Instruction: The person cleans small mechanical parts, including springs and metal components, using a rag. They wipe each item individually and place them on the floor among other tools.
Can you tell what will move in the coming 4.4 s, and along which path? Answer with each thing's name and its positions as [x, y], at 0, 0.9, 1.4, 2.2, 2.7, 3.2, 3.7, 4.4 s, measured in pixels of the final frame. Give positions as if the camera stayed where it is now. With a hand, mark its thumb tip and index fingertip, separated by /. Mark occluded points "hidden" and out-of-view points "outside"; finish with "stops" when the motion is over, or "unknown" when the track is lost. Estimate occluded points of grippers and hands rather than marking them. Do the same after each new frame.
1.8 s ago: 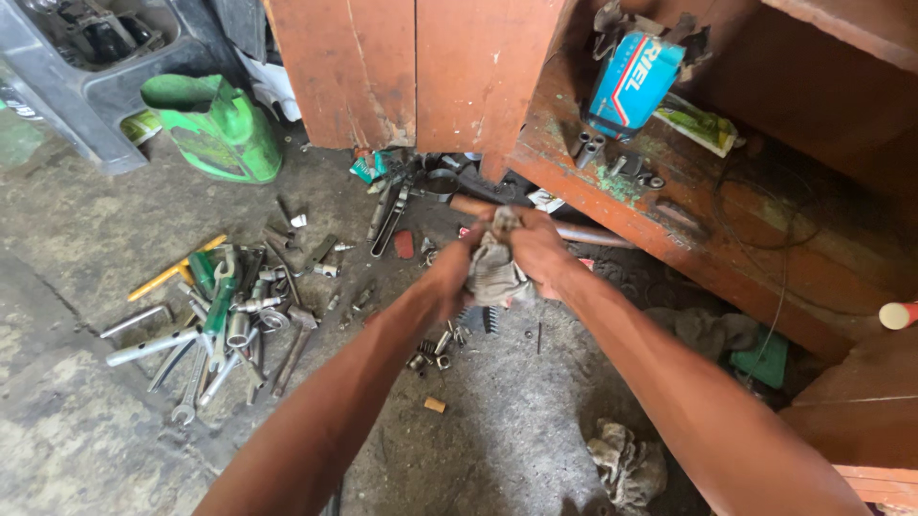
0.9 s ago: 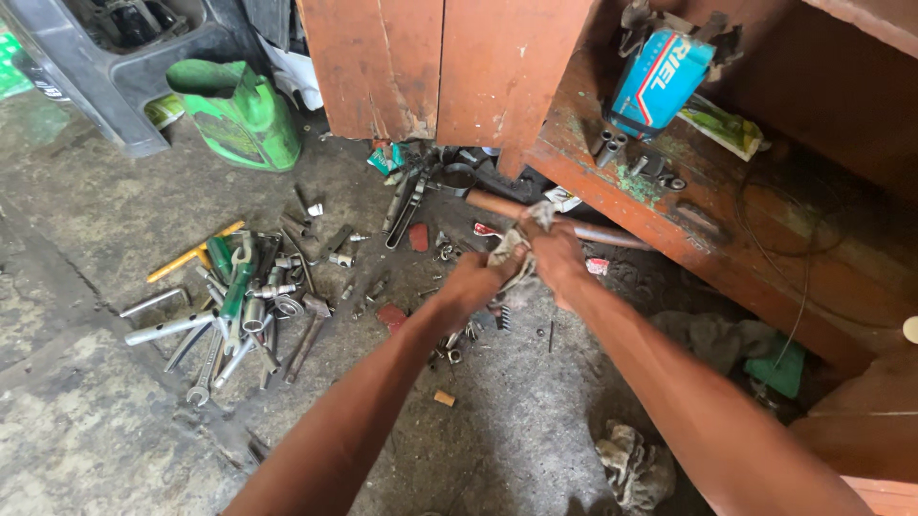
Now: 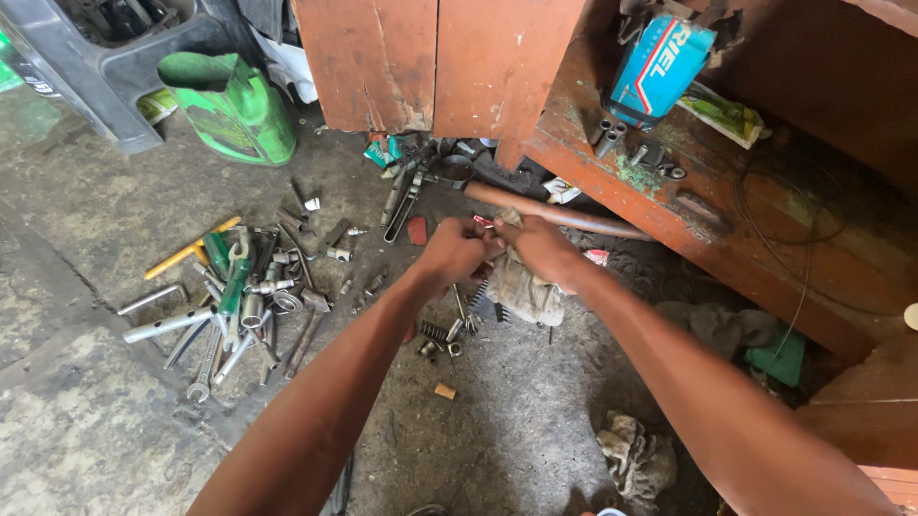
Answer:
dirty off-white rag: [524, 284] [511, 298] [560, 292] [587, 299] [588, 296] [551, 316] [598, 293] [551, 246]
black metal plate with round boss: [488, 252] [480, 263] [381, 247] [318, 277] [294, 309] stops
left hand: [502, 242]/[497, 249] [486, 263]/[496, 263] [388, 235]/[392, 233] [335, 240]/[338, 243] [301, 272]/[293, 259] [468, 282]/[472, 269] [493, 249]/[498, 243] [499, 251]/[491, 250]
right hand: [498, 224]/[495, 239] [492, 276]/[476, 226] [559, 275]/[534, 232] [570, 272]/[562, 258] [565, 266]/[575, 255] [528, 294]/[508, 255] [577, 288]/[571, 266] [552, 218]/[546, 215]

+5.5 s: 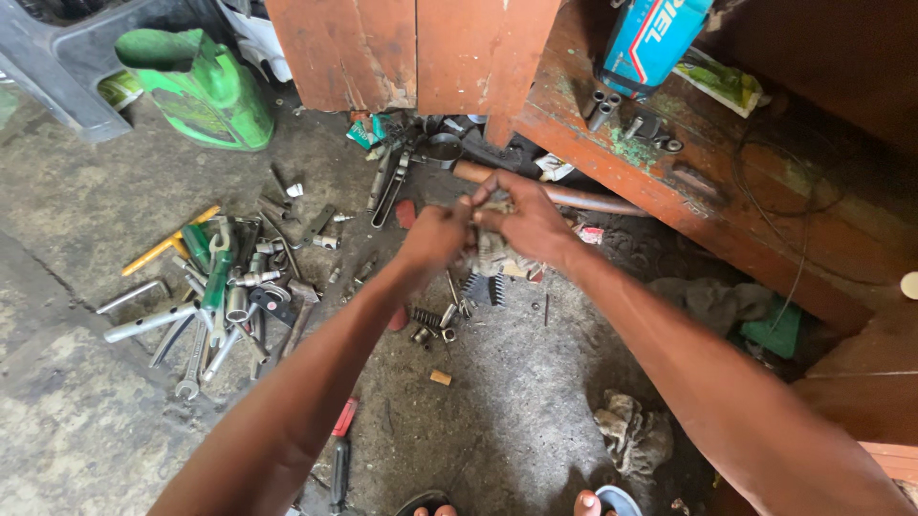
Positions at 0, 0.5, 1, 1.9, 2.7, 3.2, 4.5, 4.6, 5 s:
dirty off-white rag: [499, 244] [495, 237] [497, 243] [484, 230] [507, 277] [482, 239] [500, 276] [472, 236] [506, 262]
small metal part: [472, 219] [475, 220] [475, 220] [440, 221] [476, 244] [477, 255] [468, 230] [456, 241] [402, 242]
left hand: [469, 201]/[475, 230] [472, 201]/[473, 231] [474, 201]/[474, 234] [430, 200]/[436, 215] [471, 241]/[470, 238] [463, 240]/[468, 255] [457, 226]/[464, 233] [455, 231]/[465, 243] [400, 253]/[409, 243]
right hand: [476, 216]/[479, 204] [478, 201]/[482, 176] [487, 204]/[490, 186] [503, 245]/[493, 208] [484, 251]/[491, 238] [488, 249]/[483, 232] [480, 234]/[481, 228] [478, 246]/[476, 231] [498, 229]/[500, 230]

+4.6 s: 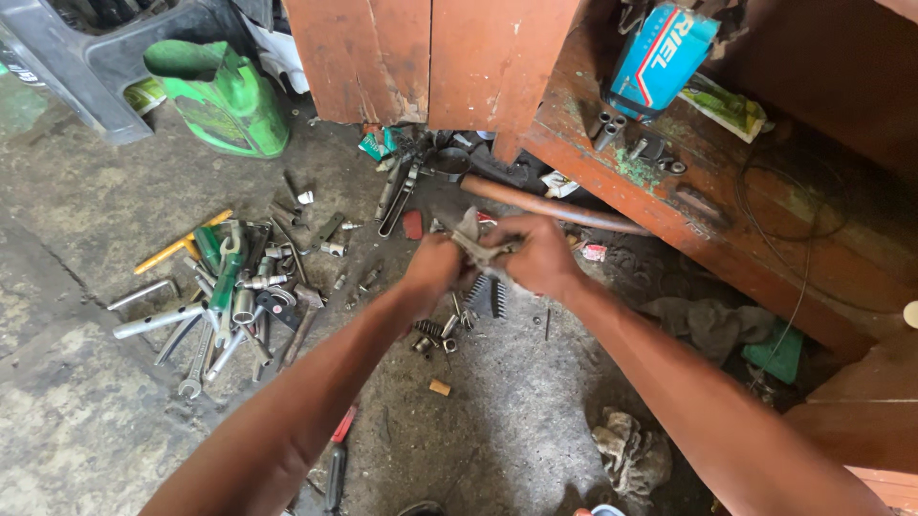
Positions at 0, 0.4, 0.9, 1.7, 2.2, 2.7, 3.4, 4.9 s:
dirty off-white rag: [480, 248] [513, 275] [561, 281] [555, 296] [500, 294] [510, 309] [511, 300] [531, 309]
small metal part: [465, 252] [412, 252] [298, 276] hidden hidden hidden hidden hidden
thin metal rod: [456, 304] [456, 304] [456, 304] [463, 298] [498, 253] [494, 252] [494, 238] [488, 240]
left hand: [464, 243]/[473, 255] [409, 263]/[419, 252] [301, 292]/[302, 272] [451, 282]/[435, 275] [483, 263]/[486, 261] [484, 251]/[482, 244] [489, 228]/[482, 232] [455, 208]/[466, 232]
right hand: [487, 259]/[485, 244] [506, 242]/[508, 244] [542, 254]/[549, 251] [534, 282]/[543, 268] [506, 242]/[497, 244] [495, 250]/[495, 265] [495, 245]/[496, 246] [500, 257]/[506, 248]

